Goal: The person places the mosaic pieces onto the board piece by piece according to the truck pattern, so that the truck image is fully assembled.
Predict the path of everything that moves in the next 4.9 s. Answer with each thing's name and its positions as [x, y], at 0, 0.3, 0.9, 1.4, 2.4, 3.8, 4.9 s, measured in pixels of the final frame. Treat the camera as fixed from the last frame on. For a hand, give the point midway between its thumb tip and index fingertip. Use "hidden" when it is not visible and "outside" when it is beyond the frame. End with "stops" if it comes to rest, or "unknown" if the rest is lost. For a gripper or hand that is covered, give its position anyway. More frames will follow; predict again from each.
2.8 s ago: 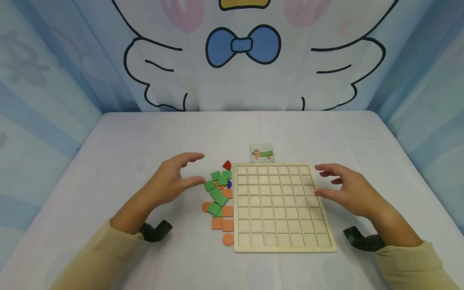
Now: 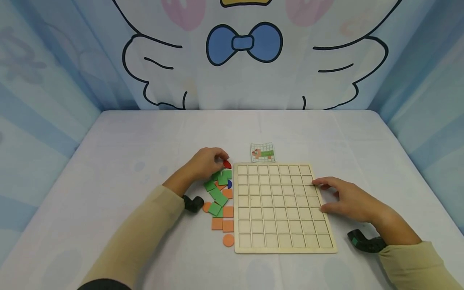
red quarter-circle tile: [227, 164] [225, 164] [225, 164] [224, 163] [224, 168] [233, 190] [241, 198]
left hand: [227, 162] [226, 163] [229, 164] [228, 163] [228, 169] [239, 191] [246, 198]

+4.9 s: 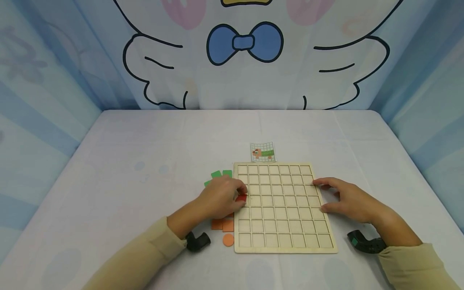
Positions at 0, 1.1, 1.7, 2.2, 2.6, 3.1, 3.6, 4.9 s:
left hand: [246, 198] [249, 200] [250, 200] [249, 198] [246, 195] [237, 188] [224, 184] [224, 196]

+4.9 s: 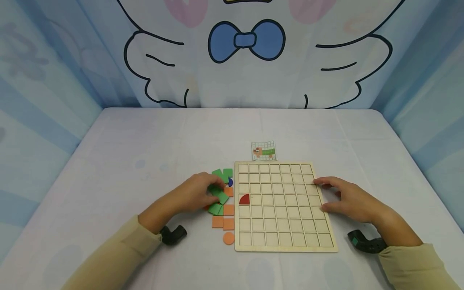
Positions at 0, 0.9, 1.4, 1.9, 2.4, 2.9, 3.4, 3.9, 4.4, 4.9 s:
red quarter-circle tile: hidden [220, 200] [220, 200] [219, 199] [220, 199] [220, 198] [221, 197] [220, 197] [219, 195] [225, 190]

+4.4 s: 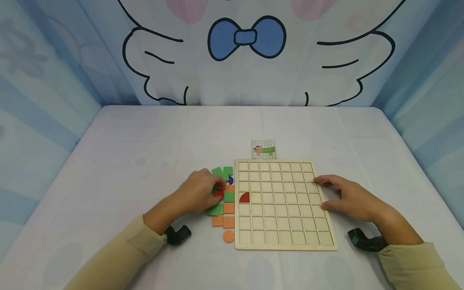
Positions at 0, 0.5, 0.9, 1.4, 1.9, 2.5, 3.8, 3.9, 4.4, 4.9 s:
red quarter-circle tile: [219, 193] [225, 189] [232, 187] [244, 186] [250, 185] [255, 186] stops
left hand: [225, 193] [231, 188] [238, 186] [248, 184] [254, 183] [259, 183] [251, 185] [248, 185] [239, 185] [229, 183]

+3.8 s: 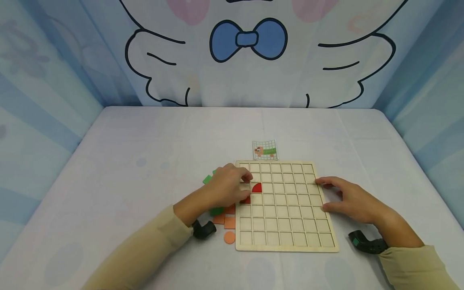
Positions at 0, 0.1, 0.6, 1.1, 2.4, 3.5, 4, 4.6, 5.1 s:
left hand: [252, 186] [249, 186] [240, 186] [230, 184] [224, 182] [225, 181] [224, 181] [221, 178] [223, 177]

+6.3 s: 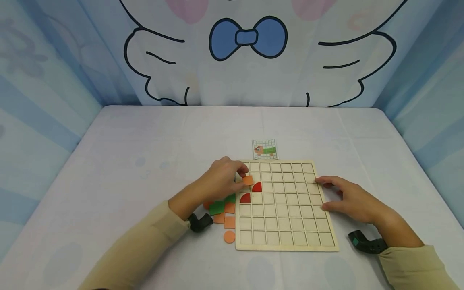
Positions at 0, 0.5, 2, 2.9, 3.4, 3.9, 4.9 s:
orange square tile: [248, 180] [261, 181] [268, 187] stops
left hand: [249, 179] [261, 179] [268, 182] [270, 183] [260, 176] [244, 178] [234, 186]

